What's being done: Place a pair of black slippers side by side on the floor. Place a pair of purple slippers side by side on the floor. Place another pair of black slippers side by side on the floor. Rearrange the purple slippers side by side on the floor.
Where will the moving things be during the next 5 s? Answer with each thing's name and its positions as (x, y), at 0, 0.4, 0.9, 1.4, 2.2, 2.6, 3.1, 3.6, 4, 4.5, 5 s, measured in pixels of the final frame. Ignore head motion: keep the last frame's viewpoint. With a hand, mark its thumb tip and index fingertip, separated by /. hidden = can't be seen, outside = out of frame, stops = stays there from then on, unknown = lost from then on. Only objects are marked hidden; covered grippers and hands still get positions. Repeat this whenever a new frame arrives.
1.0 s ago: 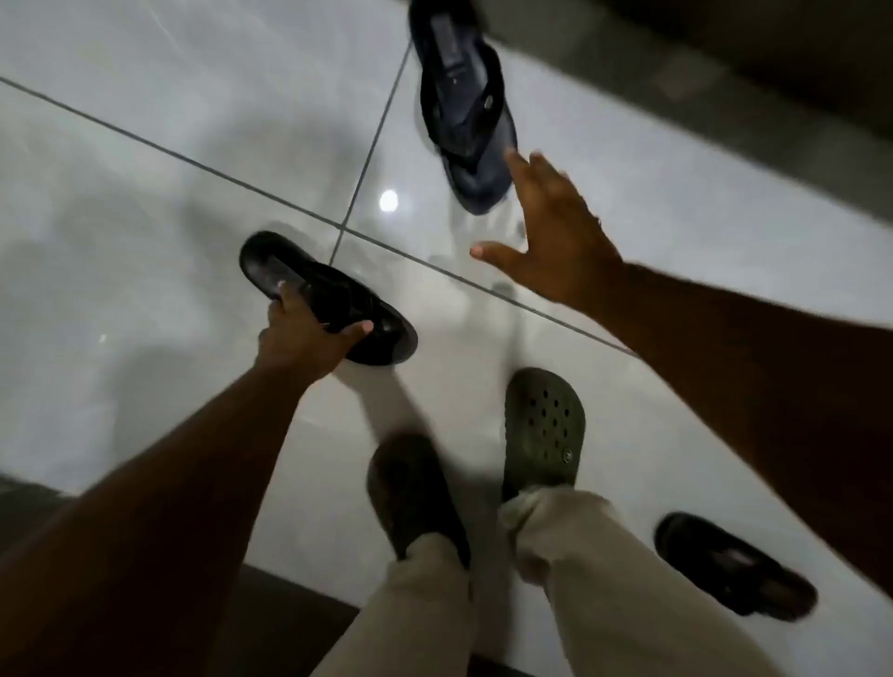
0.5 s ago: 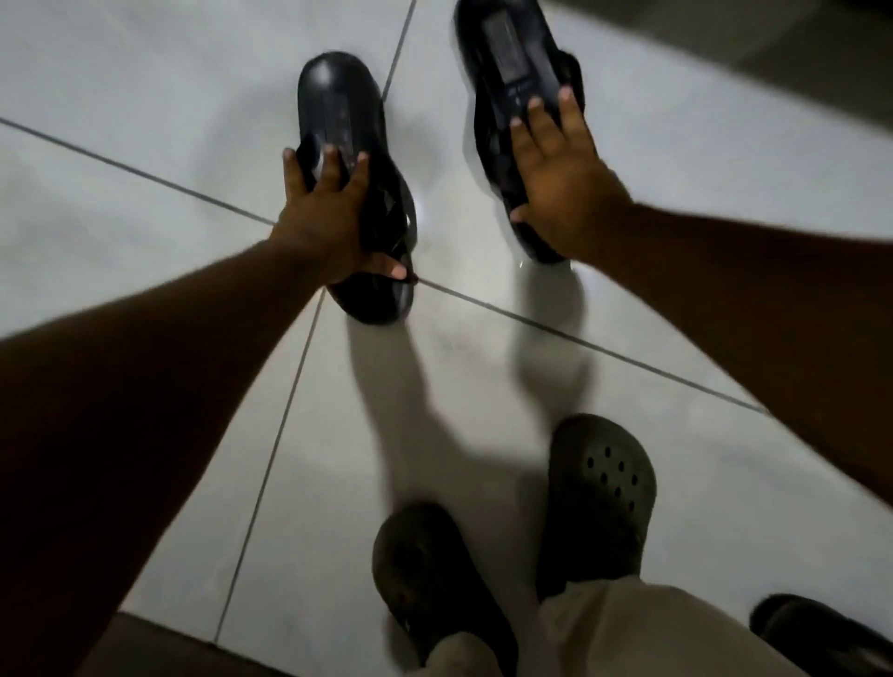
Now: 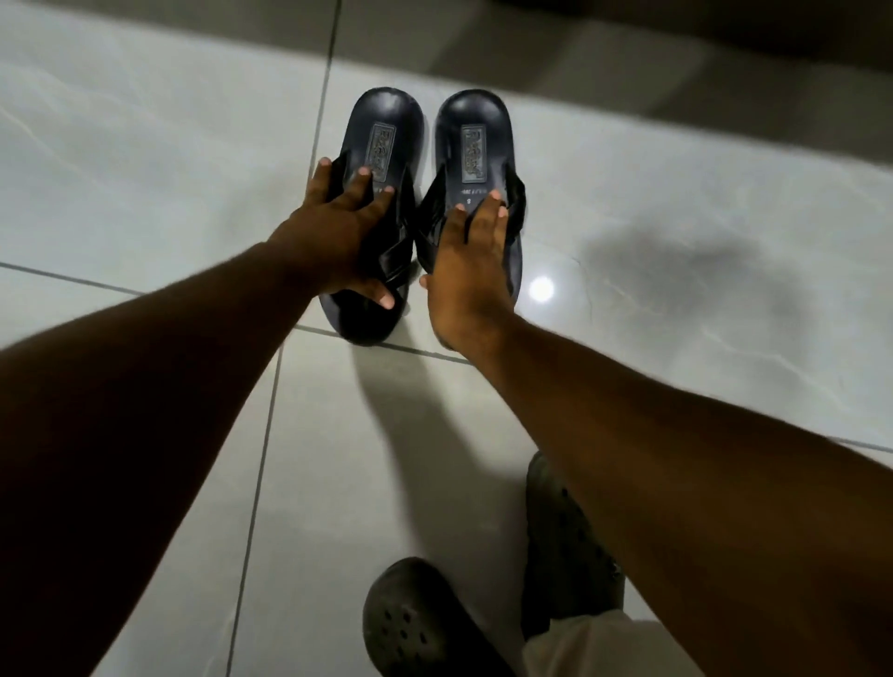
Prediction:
black slipper: (374, 216) (392, 206) (392, 206) (392, 206) (392, 206) (392, 206) (370, 225) (194, 166) outside outside hidden
black slipper: (473, 216) (507, 208) (507, 208) (507, 208) (507, 208) (507, 208) (462, 220) (305, 193) (94, 147) (89, 111) hidden
purple slipper: hidden outside outside outside (731, 267) (701, 293) (701, 293) (701, 293) (701, 293) (701, 293) (724, 274)
purple slipper: (871, 653) (871, 653) (872, 658) outside (819, 277) outside (800, 267) hidden hidden hidden (858, 289)
left hand: (393, 309)/(386, 185) (587, 384)/(611, 220) outside outside (736, 325)/(773, 243) (664, 271)/(659, 156) (362, 306)/(375, 197) (210, 255)/(228, 147) (18, 228)/(38, 122) (237, 255)/(237, 131) (762, 343)/(768, 245)
right hand: (431, 252)/(460, 195) (813, 413)/outside outside outside (765, 330)/(813, 276) (750, 337)/(850, 259) (446, 293)/(476, 199) (277, 266)/(317, 188) (80, 222)/(112, 136) (356, 255)/(424, 183) (811, 330)/(849, 289)

